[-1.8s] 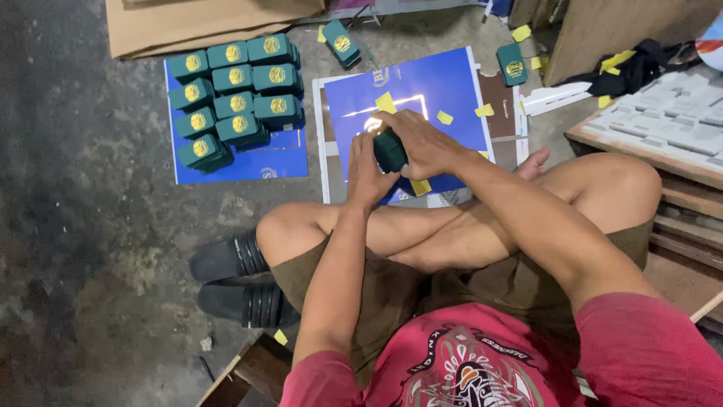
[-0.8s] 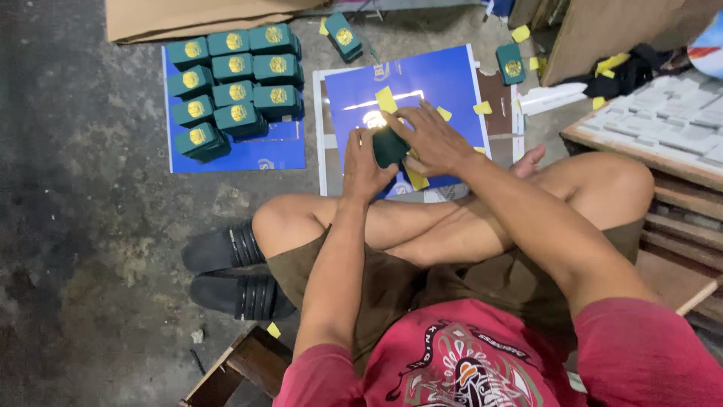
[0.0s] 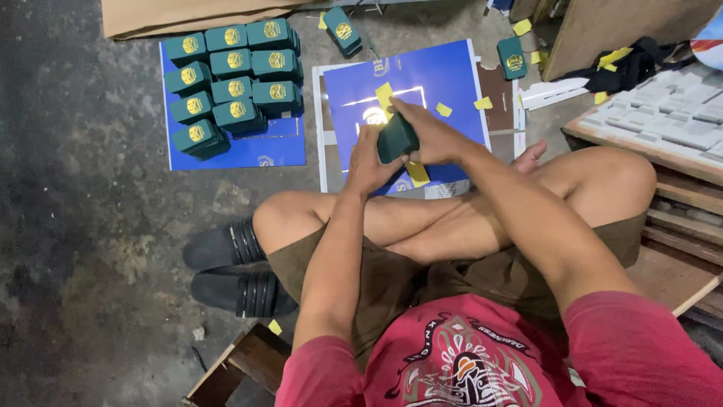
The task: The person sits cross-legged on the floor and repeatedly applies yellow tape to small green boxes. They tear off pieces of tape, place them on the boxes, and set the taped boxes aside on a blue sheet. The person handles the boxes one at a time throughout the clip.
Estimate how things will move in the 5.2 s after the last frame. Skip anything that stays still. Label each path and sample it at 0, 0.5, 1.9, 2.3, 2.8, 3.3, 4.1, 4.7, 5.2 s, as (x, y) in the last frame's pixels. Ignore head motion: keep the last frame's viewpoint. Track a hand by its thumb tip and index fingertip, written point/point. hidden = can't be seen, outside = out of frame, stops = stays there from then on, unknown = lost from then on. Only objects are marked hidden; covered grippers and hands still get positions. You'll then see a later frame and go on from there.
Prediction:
left hand: (409, 160)/(387, 128) (399, 164)/(381, 136) (393, 136)/(373, 136) (388, 137)/(374, 142) (390, 136)/(372, 140) (363, 125)/(369, 145) (388, 149)/(369, 113) (392, 154)/(382, 131) (392, 162)/(367, 119)
right hand: (410, 158)/(391, 99) (402, 161)/(375, 119) (407, 135)/(411, 115) (398, 133)/(408, 127) (395, 134)/(407, 124) (411, 106)/(411, 116) (427, 130)/(407, 102) (416, 141)/(408, 132) (427, 138)/(409, 103)

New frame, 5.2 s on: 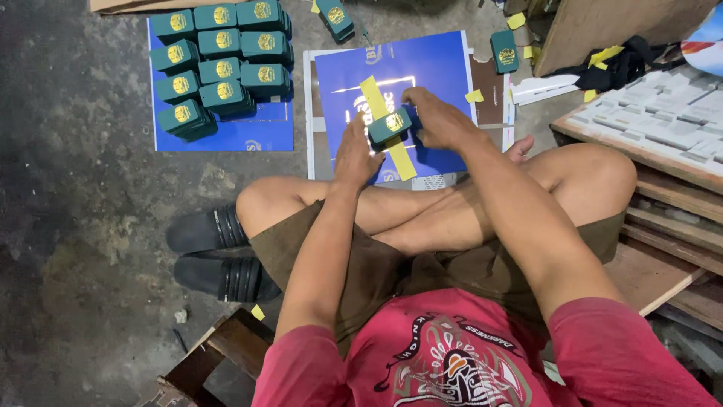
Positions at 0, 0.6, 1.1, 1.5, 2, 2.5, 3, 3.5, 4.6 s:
long yellow paper tape strip: (389, 129) (389, 129) (389, 129) (386, 125) (386, 125) (382, 129) (379, 124) (390, 113) (387, 110)
left hand: (385, 157)/(361, 113) (379, 153)/(365, 116) (378, 153)/(362, 115) (378, 150)/(359, 118) (377, 151)/(366, 136) (372, 148)/(360, 131) (369, 147)/(357, 129) (369, 153)/(367, 140) (387, 149)/(389, 150)
right hand: (419, 134)/(403, 97) (409, 136)/(395, 94) (410, 135)/(395, 92) (403, 165)/(426, 158) (400, 171)/(425, 158) (400, 169)/(416, 158) (402, 165)/(407, 160) (411, 144)/(411, 149) (392, 148)/(393, 144)

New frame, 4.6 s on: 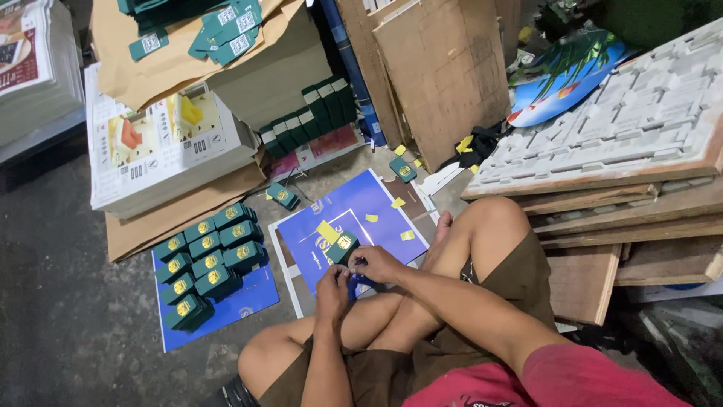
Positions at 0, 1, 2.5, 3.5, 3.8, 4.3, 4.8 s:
long yellow paper tape strip: (338, 245) (334, 250) (327, 256) (344, 251) stops
right hand: (352, 271)/(352, 268) (351, 273)/(349, 268) (350, 277)/(348, 273) (362, 277)/(360, 272) (365, 277)/(364, 273) (364, 276)/(361, 274) (365, 280)/(367, 274)

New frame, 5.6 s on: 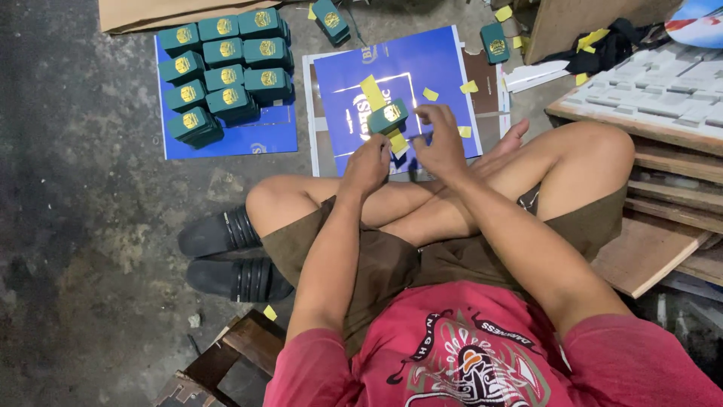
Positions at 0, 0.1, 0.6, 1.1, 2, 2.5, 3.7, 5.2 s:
long yellow paper tape strip: (384, 115) (384, 115) (382, 118) (383, 115) (382, 116) (385, 120) (383, 124) (388, 138)
small yellow tape backing piece: hidden hidden hidden hidden hidden (458, 117) (450, 57) (450, 57)
left hand: (387, 150)/(390, 148) (390, 152)/(391, 150) (383, 140)/(390, 155) (395, 150)/(394, 155) (389, 150)/(389, 154) (392, 155)/(390, 153) (377, 139)/(369, 121) (380, 123)/(360, 114)
right hand: (420, 139)/(415, 110) (408, 141)/(398, 121) (403, 151)/(402, 144) (403, 155)/(401, 152) (407, 150)/(401, 145) (445, 135)/(456, 112) (401, 122)/(395, 115) (380, 103)/(379, 104)

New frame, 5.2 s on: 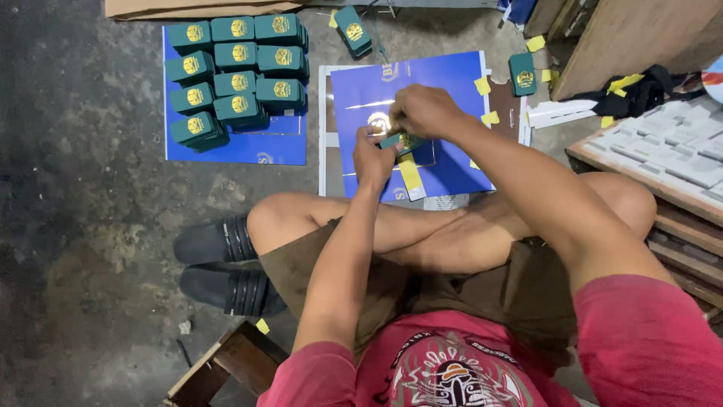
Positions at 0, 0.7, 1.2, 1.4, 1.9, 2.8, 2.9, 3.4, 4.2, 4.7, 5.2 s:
long yellow paper tape strip: (406, 161) (405, 163) (406, 164) (406, 164) (410, 165) (402, 151) (402, 151) (404, 150) (404, 146) (404, 140) (401, 139)
left hand: (399, 144)/(378, 133) (398, 150)/(396, 146) (401, 159)/(399, 147) (395, 154)/(400, 147) (400, 150)/(401, 148) (395, 154)/(404, 152) (397, 155)/(402, 151) (397, 156)/(401, 150) (404, 154)/(397, 154) (405, 147)/(397, 148) (402, 146)/(392, 147)
right hand: (401, 124)/(400, 125) (407, 147)/(405, 144) (410, 146)/(406, 148) (413, 144)/(407, 147) (432, 183)/(416, 163) (415, 147)/(412, 152) (416, 146)/(413, 152) (417, 145)/(412, 152) (410, 150)/(416, 148) stops

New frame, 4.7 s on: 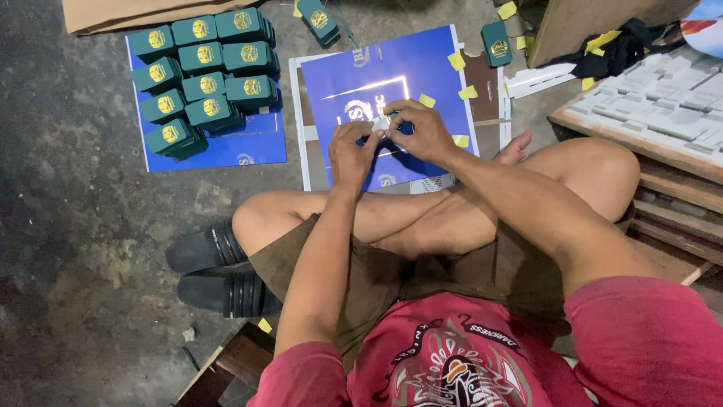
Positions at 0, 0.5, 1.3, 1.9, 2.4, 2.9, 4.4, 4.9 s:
left hand: (382, 132)/(374, 135) (381, 132)/(370, 133) (369, 126)/(365, 123) (374, 145)/(360, 124) (370, 146)/(355, 140) (363, 119)/(354, 116) (339, 88)/(333, 74) (341, 94)/(336, 81)
right hand: (388, 135)/(392, 133) (386, 133)/(392, 129) (385, 124)/(392, 119) (386, 124)/(391, 117) (385, 129)/(394, 109) (384, 131)/(393, 131) outside outside

